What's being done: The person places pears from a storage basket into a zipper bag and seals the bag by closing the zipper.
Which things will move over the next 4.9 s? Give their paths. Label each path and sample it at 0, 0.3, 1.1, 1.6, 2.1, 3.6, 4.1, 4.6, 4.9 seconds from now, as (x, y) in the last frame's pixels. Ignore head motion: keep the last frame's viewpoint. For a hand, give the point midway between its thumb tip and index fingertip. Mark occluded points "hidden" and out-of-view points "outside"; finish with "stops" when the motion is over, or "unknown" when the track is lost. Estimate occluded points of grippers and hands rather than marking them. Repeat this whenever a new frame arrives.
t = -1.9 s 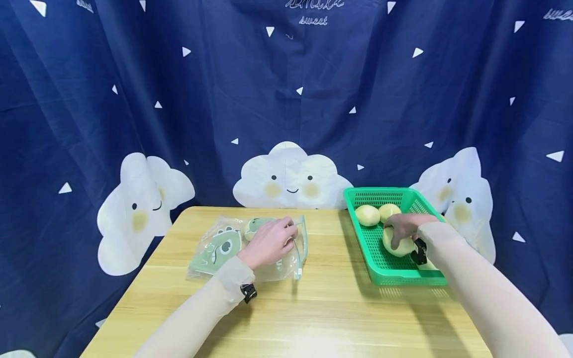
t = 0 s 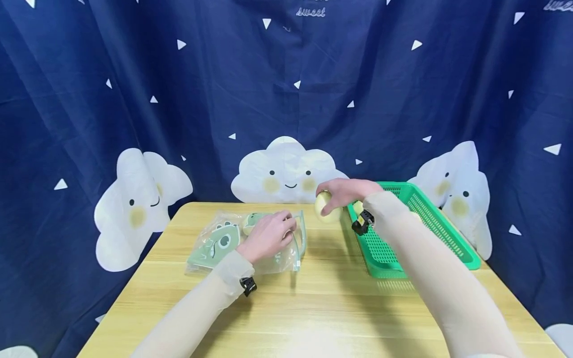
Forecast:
yellow pear: (327, 206) (315, 219) (305, 236) (297, 241) (285, 244) hidden (246, 240) stops
right hand: (318, 208) (306, 218) (296, 231) (287, 231) (284, 240) unknown

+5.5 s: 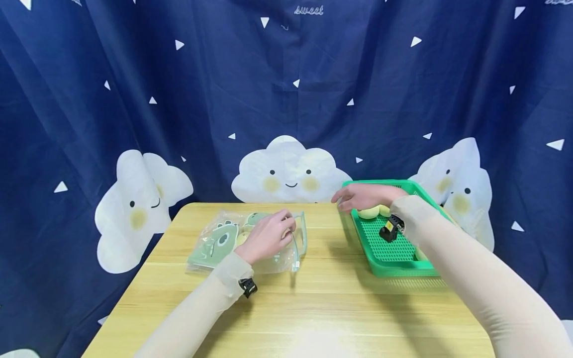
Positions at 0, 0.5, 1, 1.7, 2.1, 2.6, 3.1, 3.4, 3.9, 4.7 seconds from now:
right hand: (335, 205) (350, 200) (363, 204) (362, 205) (363, 207) (365, 209) (363, 215) (363, 217) (364, 220) (360, 202)

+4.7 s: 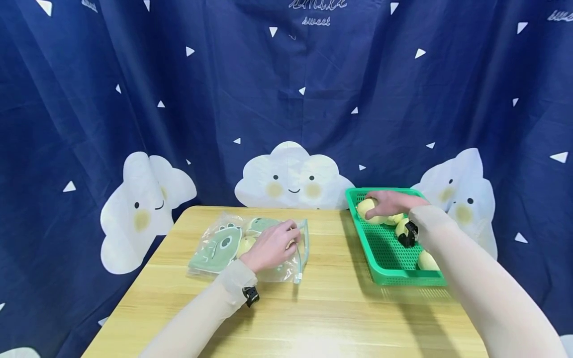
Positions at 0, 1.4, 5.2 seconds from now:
yellow pear: (370, 211) (323, 227) hidden
right hand: (364, 209) (311, 227) (298, 249)

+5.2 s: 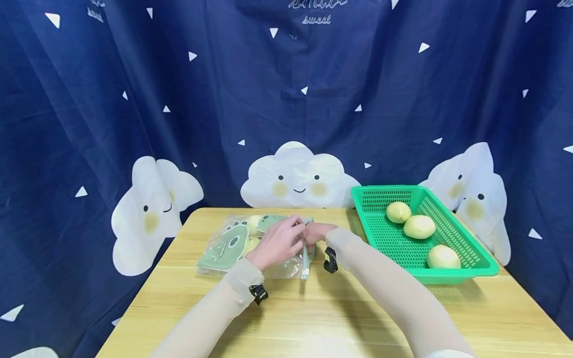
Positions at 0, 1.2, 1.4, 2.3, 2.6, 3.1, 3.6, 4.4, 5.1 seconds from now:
right hand: (303, 248) (309, 242) (313, 238) (344, 217) (358, 215) (375, 212) (385, 209) (385, 209) (393, 216)

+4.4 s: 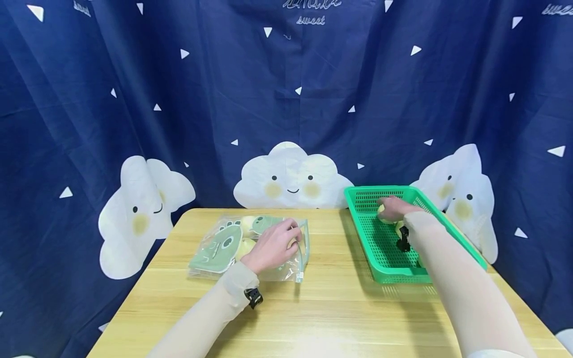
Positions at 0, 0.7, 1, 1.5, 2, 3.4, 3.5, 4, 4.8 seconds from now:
yellow pear: (388, 214) (383, 219) (382, 220) (381, 222) (380, 224) (364, 202) (360, 202) (343, 207) (324, 227)
right hand: (378, 209) (386, 216) (386, 217) (382, 221) (378, 224) (365, 203) (362, 203) (343, 210) (322, 230)

